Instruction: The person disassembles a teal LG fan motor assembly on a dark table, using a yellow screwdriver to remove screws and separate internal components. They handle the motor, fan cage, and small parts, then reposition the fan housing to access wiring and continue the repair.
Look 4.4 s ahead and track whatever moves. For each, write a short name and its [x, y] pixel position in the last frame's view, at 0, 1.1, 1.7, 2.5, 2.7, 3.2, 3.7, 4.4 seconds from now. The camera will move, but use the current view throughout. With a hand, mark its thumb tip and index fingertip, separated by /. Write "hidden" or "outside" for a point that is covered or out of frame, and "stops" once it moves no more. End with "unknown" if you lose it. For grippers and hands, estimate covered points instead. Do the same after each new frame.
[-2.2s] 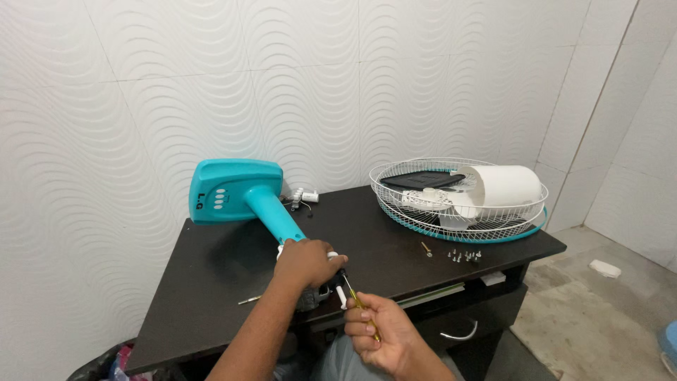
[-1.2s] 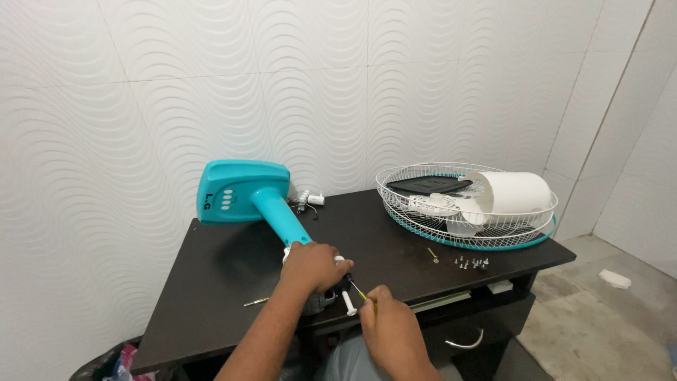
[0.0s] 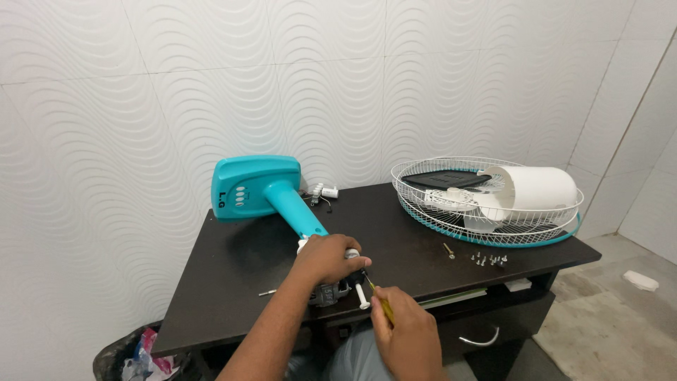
yellow screwdriver: [382, 301] [382, 309] [383, 311] [382, 309] [382, 311] [391, 285] [382, 282] [382, 282]
left hand: [369, 265]/[356, 254] [368, 268]/[349, 255] [368, 268]/[349, 256] [366, 268]/[347, 257] [366, 269]/[348, 257] [364, 268]/[347, 259] [356, 259]/[348, 258] [357, 257]/[347, 257]
right hand: [374, 297]/[379, 290] [375, 312]/[376, 305] [374, 311]/[372, 303] [374, 309]/[382, 299] [374, 312]/[379, 299] [386, 289]/[386, 274] [373, 286]/[376, 280] [360, 282]/[366, 284]

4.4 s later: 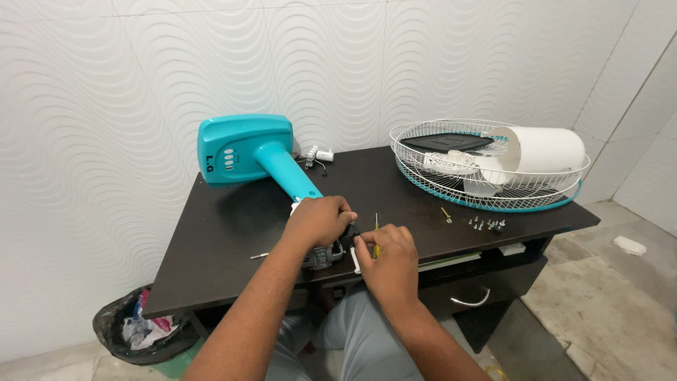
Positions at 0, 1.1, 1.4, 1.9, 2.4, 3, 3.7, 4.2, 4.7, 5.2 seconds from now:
yellow screwdriver: [377, 243] [377, 243] [377, 243] [377, 243] [377, 243] [379, 238] [377, 243] [398, 231] stops
small metal screw: hidden [449, 240] [469, 226] [467, 221] [466, 227] [466, 227] [466, 227] [466, 227] hidden hidden
right hand: [357, 239]/[364, 242] [445, 242]/[447, 240] [468, 229]/[470, 228] [470, 220]/[467, 220] [473, 224]/[471, 212] [365, 263]/[373, 240] [389, 254]/[383, 245] [353, 261]/[363, 261] [352, 270]/[363, 276] [352, 265]/[359, 273]

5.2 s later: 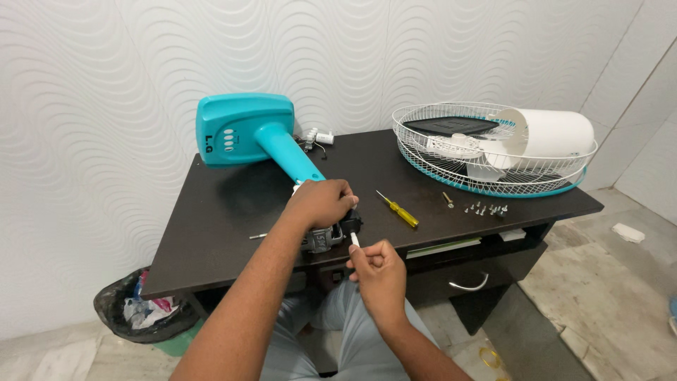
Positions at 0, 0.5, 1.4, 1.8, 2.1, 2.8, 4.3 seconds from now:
teal fan body with motor: [282, 150] [286, 150] [290, 148] [286, 149] [282, 148] [278, 147] [265, 145]
left hand: [357, 202]/[345, 201] [354, 235]/[358, 203] [352, 238]/[355, 206] [354, 232]/[353, 200] [353, 230]/[350, 201] [354, 227]/[345, 198] [352, 208]/[334, 179]
right hand: [352, 246]/[358, 255] [358, 246]/[344, 260] [350, 255]/[362, 270] [363, 247]/[357, 258] [365, 245]/[354, 255] [355, 244]/[359, 234] [389, 216]/[399, 205]

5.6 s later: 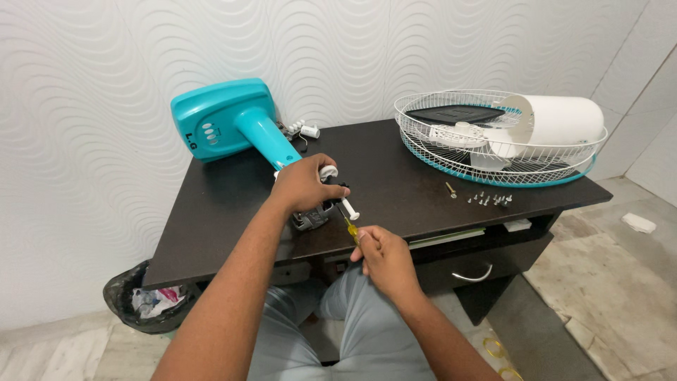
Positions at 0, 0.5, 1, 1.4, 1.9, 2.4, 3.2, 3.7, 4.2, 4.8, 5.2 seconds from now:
teal fan body with motor: [262, 133] [264, 136] [263, 139] [265, 137] [264, 138] [271, 136] [270, 134] [274, 134] [275, 131] [284, 130] [283, 129]
yellow screwdriver: [352, 230] [378, 216] [365, 209] stops
left hand: [346, 196]/[329, 170] [347, 204]/[332, 176] [343, 208]/[328, 179] [347, 206]/[334, 179] [347, 205]/[335, 179] [348, 207]/[338, 180] [349, 206]/[340, 178] stops
right hand: [362, 232]/[352, 238] [377, 218]/[384, 212] [338, 233]/[356, 229] [348, 221]/[359, 229] [337, 234]/[361, 222] [347, 222]/[359, 231] [348, 227]/[363, 224] [351, 226]/[363, 235] [351, 216]/[361, 241] [350, 221]/[345, 240] [345, 224]/[354, 237]

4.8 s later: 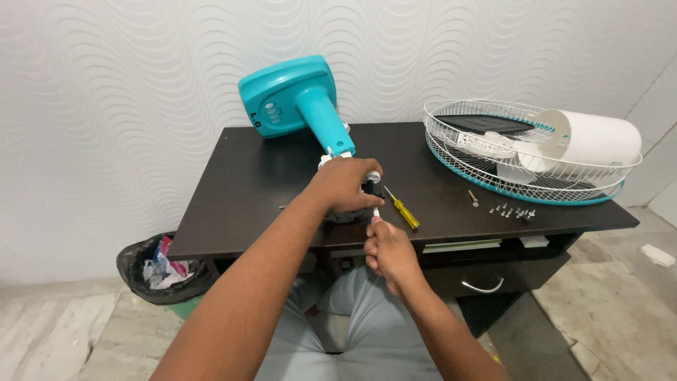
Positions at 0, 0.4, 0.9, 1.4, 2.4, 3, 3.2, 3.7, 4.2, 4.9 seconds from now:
teal fan body with motor: [320, 121] [319, 119] [324, 121] [316, 119] [307, 115] [305, 116] [303, 115] [304, 117] [303, 116] [314, 122]
yellow screwdriver: [403, 211] [403, 211] [403, 211] [403, 211] [403, 211] [403, 211] [403, 211] [397, 203] [406, 217] [382, 232]
left hand: [379, 205]/[375, 176] [377, 205]/[374, 175] [380, 208]/[376, 177] [380, 205]/[374, 174] [376, 200]/[367, 169] [377, 196]/[366, 167] [375, 196]/[365, 167] [380, 195]/[367, 168] [374, 168]/[368, 167] [383, 186]/[370, 172]
right hand: [376, 219]/[368, 236] [371, 220]/[377, 235] [379, 223]/[372, 238] [373, 218]/[382, 233] [378, 216]/[377, 228] [375, 224]/[386, 227] [375, 218]/[386, 223] [394, 207]/[406, 204] [409, 224]/[416, 228] [393, 236]/[378, 245]

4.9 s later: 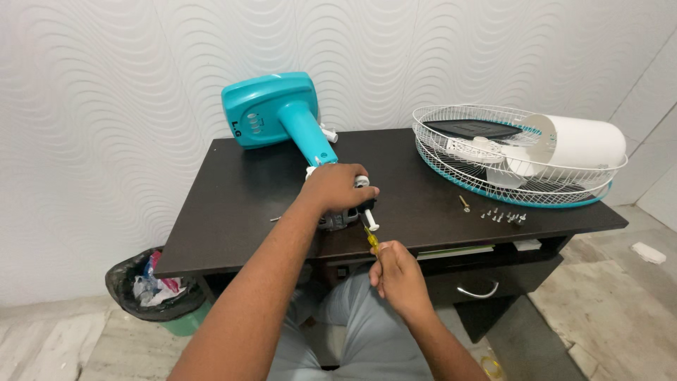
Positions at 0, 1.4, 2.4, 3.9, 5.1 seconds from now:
left hand: [374, 194]/[361, 181] [369, 190]/[364, 179] [367, 192]/[362, 183] [361, 191]/[356, 183] [358, 190]/[353, 181]
right hand: [385, 244]/[370, 254] [376, 245]/[383, 254] [370, 246]/[379, 250] [364, 242]/[373, 244] [363, 243]/[373, 245]

